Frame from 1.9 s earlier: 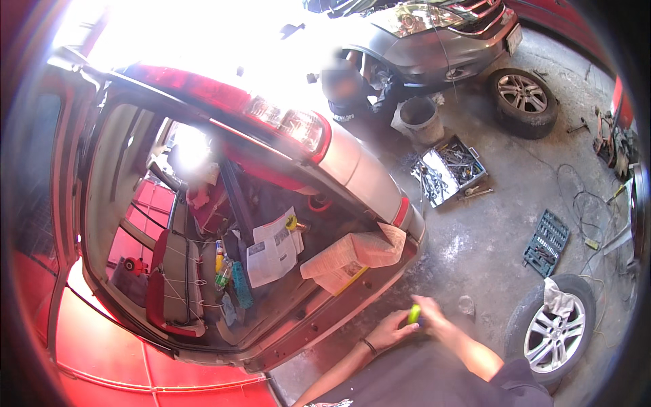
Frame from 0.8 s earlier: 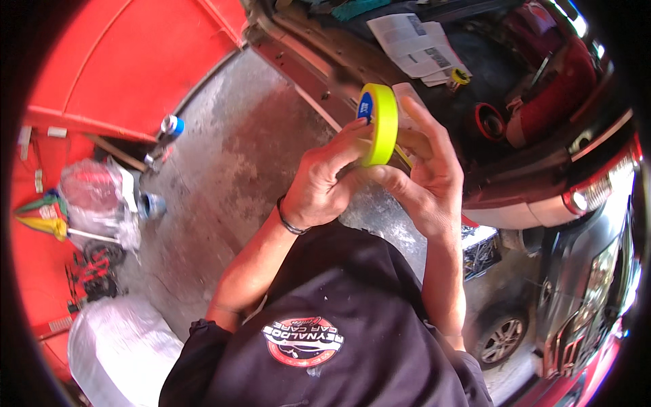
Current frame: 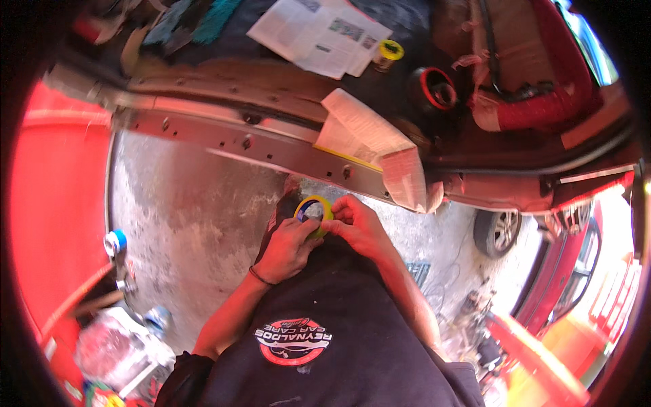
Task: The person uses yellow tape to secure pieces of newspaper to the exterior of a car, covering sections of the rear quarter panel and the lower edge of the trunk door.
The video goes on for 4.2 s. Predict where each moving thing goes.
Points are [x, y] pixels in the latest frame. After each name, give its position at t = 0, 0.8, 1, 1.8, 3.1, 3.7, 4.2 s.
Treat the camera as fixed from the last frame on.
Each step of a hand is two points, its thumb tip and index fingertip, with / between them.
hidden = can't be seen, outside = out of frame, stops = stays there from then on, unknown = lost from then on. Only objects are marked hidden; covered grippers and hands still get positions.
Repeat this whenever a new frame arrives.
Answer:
yellow masking tape roll: [313, 217] [371, 235] [374, 244] [425, 110] [347, 88] [375, 161] [343, 111]
creased newspaper sheet with taped edge: [372, 144] [372, 144] [372, 144] [372, 144] [375, 160] [397, 203] [356, 177]
left hand: [320, 243]/[319, 226] [360, 251]/[359, 244] [360, 254]/[362, 248] [417, 116]/[433, 109] [332, 118]/[345, 115] [351, 192]/[355, 187] [321, 145]/[330, 141]
right hand: [324, 225]/[330, 212] [370, 248]/[365, 251] [375, 272]/[370, 271] [423, 251]/[419, 251] [397, 197]/[383, 199] [420, 236]/[420, 250] [397, 218]/[390, 209]

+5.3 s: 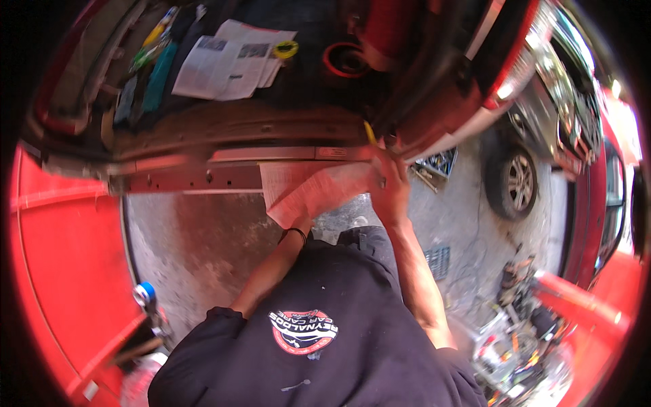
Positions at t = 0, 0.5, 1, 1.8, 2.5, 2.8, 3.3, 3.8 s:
yellow masking tape roll: hidden hidden [322, 180] [343, 216] [358, 242] [359, 247] [364, 233] [361, 201]
creased newspaper sheet with taped edge: [315, 190] [336, 195] [332, 165] [315, 153] [296, 208] [303, 201] [327, 193] [332, 161]
short strip of yellow tape: [370, 133] [396, 162] [417, 182] [411, 128] [311, 125] [324, 135] [329, 122] [335, 108]
left hand: [316, 205]/[305, 202] [284, 192]/[293, 184] [326, 154]/[332, 155] [336, 152]/[339, 153] [349, 227]/[356, 228] [354, 230]/[361, 233] [351, 224]/[359, 226] [341, 181]/[355, 182]
right hand: [373, 171]/[372, 150] [409, 189]/[407, 174] [415, 206]/[418, 188] [410, 174]/[415, 147] [331, 170]/[319, 141] [336, 172]/[330, 147] [362, 204]/[369, 166] [341, 159]/[331, 126]

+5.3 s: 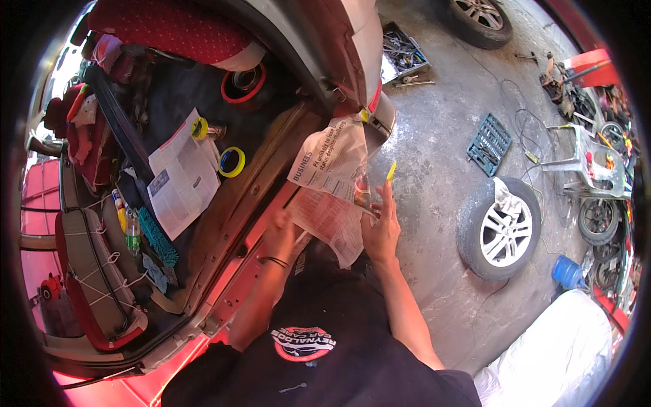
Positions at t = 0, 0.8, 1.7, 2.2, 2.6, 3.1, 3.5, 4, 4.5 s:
creased newspaper sheet with taped edge: [331, 188] [350, 162] [334, 175] [340, 173] [337, 164] [330, 163] [341, 158] [327, 161] [323, 156]
short strip of yellow tape: [392, 171] [401, 91] [404, 124] [392, 100] [390, 95] [391, 96] [387, 93] [362, 186] [392, 162]
left hand: [289, 213]/[284, 215] [337, 191]/[339, 186] [348, 117]/[344, 114] [352, 121]/[350, 119] [349, 118]/[344, 117] [350, 119]/[348, 118] [329, 152]/[320, 140] [354, 220]/[337, 208] [319, 135]/[317, 130]
right hand: [363, 215]/[387, 182] [363, 124]/[397, 103] [373, 135]/[400, 128] [363, 126]/[386, 108] [355, 123]/[383, 102] [354, 120]/[383, 105] [353, 118]/[383, 103] [342, 194]/[362, 182] [362, 188]/[385, 169]

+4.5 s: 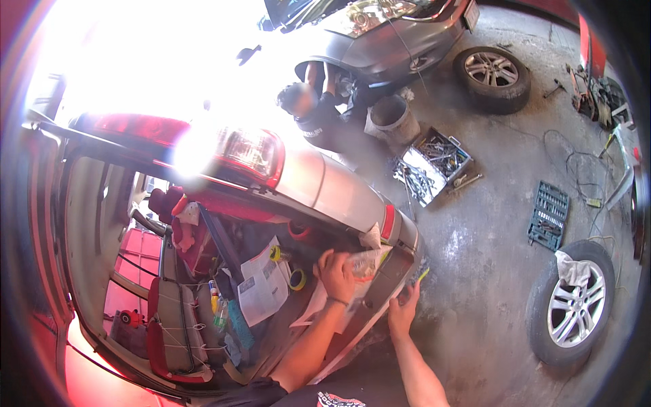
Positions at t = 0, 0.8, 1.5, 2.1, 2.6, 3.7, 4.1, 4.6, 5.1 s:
creased newspaper sheet with taped edge: [351, 277] [364, 280] [361, 287] [360, 274] [350, 271] [358, 264] stops
short strip of yellow tape: [421, 275] [422, 241] [413, 223] [419, 247] [429, 242] [402, 216] [412, 212] [425, 208] [398, 222]
left hand: [347, 261]/[346, 258] [355, 260]/[354, 260] [345, 315]/[337, 298] [389, 322]/[381, 306] [330, 251]/[340, 245] [355, 277]/[350, 273] [364, 242]/[358, 236] [353, 241]/[347, 242] [347, 233]/[343, 236]
right hand: [393, 299]/[416, 281] [392, 275]/[419, 251] [380, 245]/[409, 229] [392, 249]/[414, 252] [401, 264]/[425, 249] [373, 245]/[401, 219] [373, 228]/[383, 196] [397, 242]/[416, 218] [368, 247]/[393, 229]

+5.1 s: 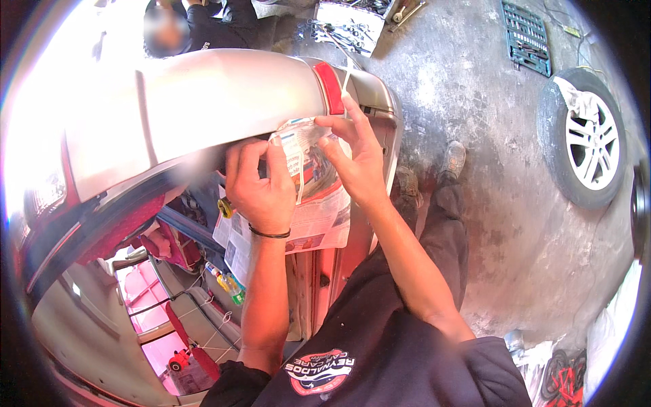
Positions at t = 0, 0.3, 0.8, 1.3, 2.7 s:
creased newspaper sheet with taped edge: [315, 185] [319, 183] [316, 185] [316, 183] [320, 199]
short strip of yellow tape: [346, 81] [333, 76] [334, 118] [314, 120] hidden
left hand: [272, 144]/[269, 151] [291, 130]/[272, 138] [286, 121]/[274, 135] [282, 142]/[280, 159] [285, 228]/[277, 218]
right hand: [320, 143]/[344, 96] [321, 141]/[338, 94] [345, 110]/[348, 124] [312, 114]/[326, 122] [348, 147]/[340, 102]

